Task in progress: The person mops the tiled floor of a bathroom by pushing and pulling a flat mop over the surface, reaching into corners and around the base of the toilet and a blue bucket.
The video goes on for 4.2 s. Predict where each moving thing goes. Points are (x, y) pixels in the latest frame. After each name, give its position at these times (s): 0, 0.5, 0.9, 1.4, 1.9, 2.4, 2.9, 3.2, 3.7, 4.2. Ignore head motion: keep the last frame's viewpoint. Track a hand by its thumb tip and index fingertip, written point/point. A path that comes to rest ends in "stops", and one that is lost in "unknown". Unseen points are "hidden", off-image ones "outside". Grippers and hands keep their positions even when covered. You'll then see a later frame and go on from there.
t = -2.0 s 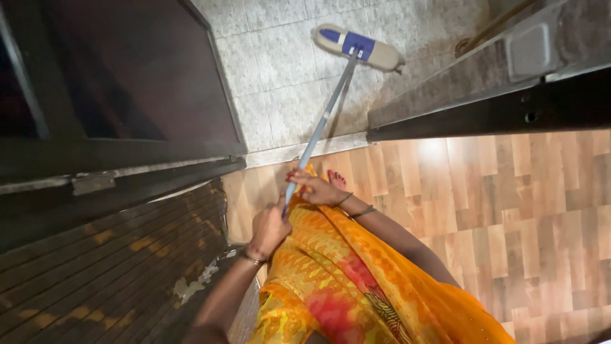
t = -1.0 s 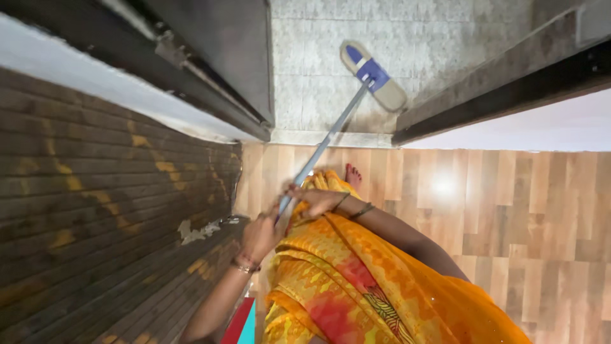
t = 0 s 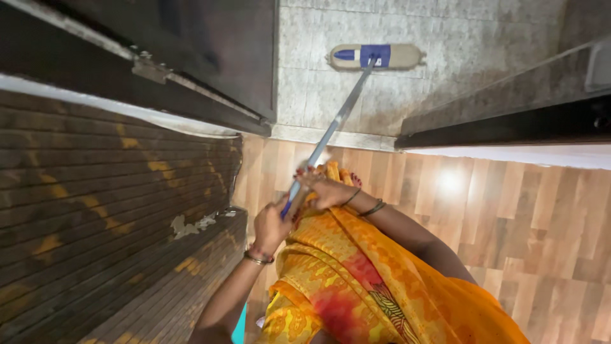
flat mop with grey pole and blue-beige head: (341, 117) (368, 94) (309, 149) (281, 165) (320, 131) (344, 98) (293, 165) (271, 188) (298, 125) (337, 54)
left hand: (290, 212)/(289, 192) (327, 172)/(326, 152) (255, 247)/(253, 228) (232, 300)/(234, 272) (270, 251)/(272, 226) (324, 191)/(315, 167) (238, 283)/(249, 259) (226, 328)/(233, 300) (264, 239)/(268, 220) (323, 137)/(321, 120)
right hand: (310, 207)/(300, 177) (335, 163)/(331, 137) (280, 234)/(268, 211) (268, 253)/(252, 245) (302, 225)/(285, 203) (322, 183)/(319, 150) (278, 256)/(257, 233) (259, 279)/(243, 273) (290, 221)/(275, 199) (316, 139)/(316, 108)

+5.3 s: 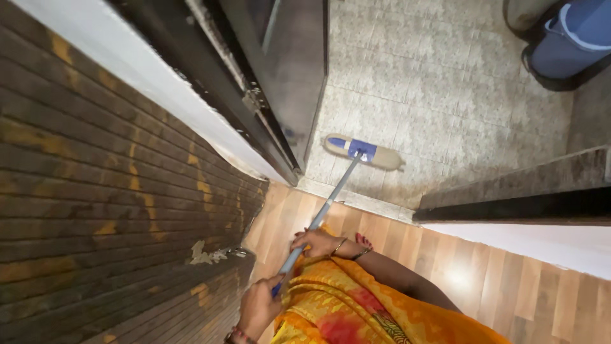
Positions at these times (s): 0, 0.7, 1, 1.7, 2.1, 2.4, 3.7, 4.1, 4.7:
flat mop with grey pole and blue-beige head: (333, 196) (409, 137) (401, 153) (382, 199) (406, 172) (435, 148) (369, 189) (386, 177) (445, 122)
left hand: (277, 296)/(283, 272) (383, 217)/(385, 199) (363, 232)/(367, 219) (304, 290)/(319, 271) (334, 244)/(350, 230) (375, 211)/(384, 198) (292, 282)/(303, 263) (320, 265)/(332, 245) (398, 184)/(401, 167)
right hand: (305, 256)/(292, 252) (380, 197)/(380, 177) (368, 215)/(367, 197) (331, 265)/(331, 260) (359, 231)/(354, 219) (387, 201)/(389, 178) (327, 247)/(320, 244) (347, 240)/(340, 230) (393, 207)/(401, 186)

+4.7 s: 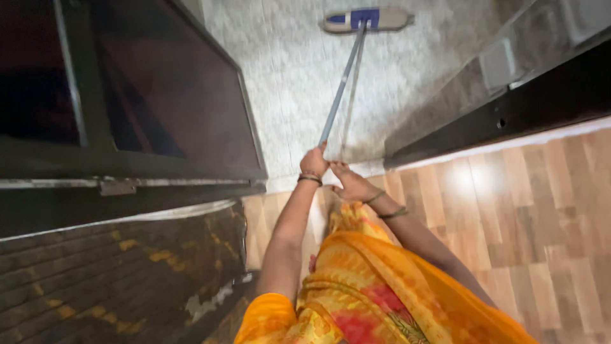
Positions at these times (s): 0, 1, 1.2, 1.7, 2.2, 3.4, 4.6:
flat mop with grey pole and blue-beige head: (345, 77) (289, 212) (307, 186) (359, 86) (367, 78) (376, 126) (344, 76)
left hand: (331, 160)/(326, 141) outside/(257, 320) (277, 299)/(278, 279) (355, 164)/(353, 153) (356, 143)/(364, 127) (395, 204)/(388, 196) (376, 153)/(376, 151)
right hand: (334, 188)/(331, 163) (280, 301)/(270, 293) (301, 278)/(282, 259) (342, 193)/(353, 158) (363, 155)/(366, 143) (383, 217)/(389, 210) (367, 166)/(368, 157)

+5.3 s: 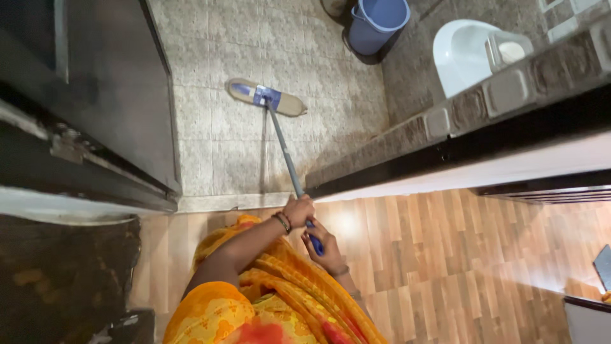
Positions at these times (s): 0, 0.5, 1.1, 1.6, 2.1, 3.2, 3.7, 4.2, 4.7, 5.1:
flat mop with grey pole and blue-beige head: (284, 147) (292, 188) (268, 119) (256, 86) (270, 177) (246, 93) (233, 103) (274, 194) (276, 184) (251, 115)
left hand: (310, 220)/(308, 218) (333, 273)/(331, 270) (292, 196)/(290, 193) (278, 139)/(276, 144) (312, 259)/(308, 253) (280, 156)/(277, 155) (268, 167)/(266, 167) (320, 272)/(322, 270) (323, 268)/(320, 260) (283, 192)/(282, 191)
right hand: (304, 236)/(306, 229) (330, 280)/(324, 269) (285, 209)/(282, 206) (264, 149)/(264, 144) (313, 282)/(311, 275) (276, 171)/(276, 165) (259, 184)/(260, 178) (331, 313)/(332, 304) (325, 292)/(328, 291) (292, 207)/(285, 205)

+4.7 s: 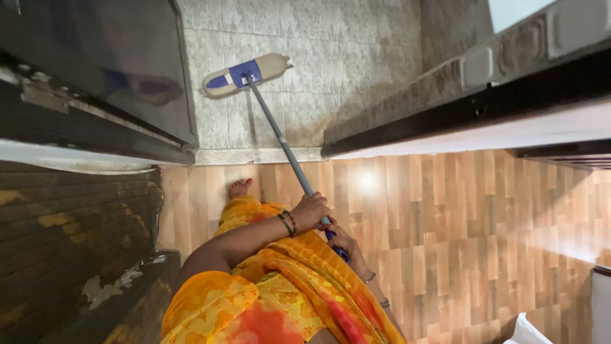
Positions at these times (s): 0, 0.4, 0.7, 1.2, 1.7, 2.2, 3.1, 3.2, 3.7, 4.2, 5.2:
flat mop with grey pole and blue-beige head: (280, 136) (256, 55) (244, 21) (258, 67) (312, 155) (310, 126) (308, 106) (311, 130) (318, 162) (306, 96) (301, 188)
left hand: (325, 225)/(322, 217) (290, 145)/(289, 144) (280, 102)/(278, 97) (306, 152)/(304, 145) (342, 251)/(339, 247) (326, 213)/(325, 210) (329, 189)/(327, 187) (337, 213)/(334, 207) (347, 254)/(347, 253) (324, 169)/(322, 166) (337, 269)/(338, 266)
right hand: (323, 250)/(326, 249) (296, 161)/(288, 158) (270, 108)/(272, 102) (292, 164)/(296, 161) (339, 271)/(343, 269) (328, 225)/(328, 221) (323, 205)/(328, 198) (333, 231)/(338, 224) (356, 277)/(357, 271) (321, 184)/(323, 177) (350, 293)/(351, 292)

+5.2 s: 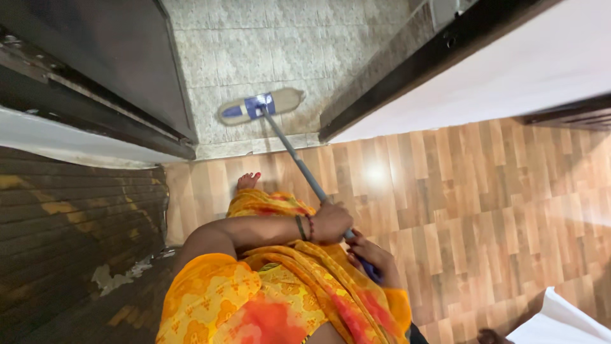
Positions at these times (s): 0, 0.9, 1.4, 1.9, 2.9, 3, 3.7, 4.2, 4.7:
flat mop with grey pole and blue-beige head: (294, 156) (263, 84) (272, 79) (302, 149) (274, 42) (275, 36) (297, 173) (290, 163) (258, 79)
left hand: (338, 234)/(339, 231) (294, 159)/(294, 156) (309, 141)/(310, 134) (330, 228)/(331, 226) (293, 113)/(293, 114) (292, 108)/(292, 109) (332, 236)/(332, 235) (320, 234)/(322, 232) (290, 143)/(290, 143)
right hand: (351, 252)/(352, 250) (291, 167)/(289, 161) (312, 160)/(311, 150) (336, 259)/(335, 256) (287, 126)/(286, 121) (285, 122)/(286, 117) (345, 276)/(345, 272) (333, 260)/(329, 262) (285, 168)/(282, 162)

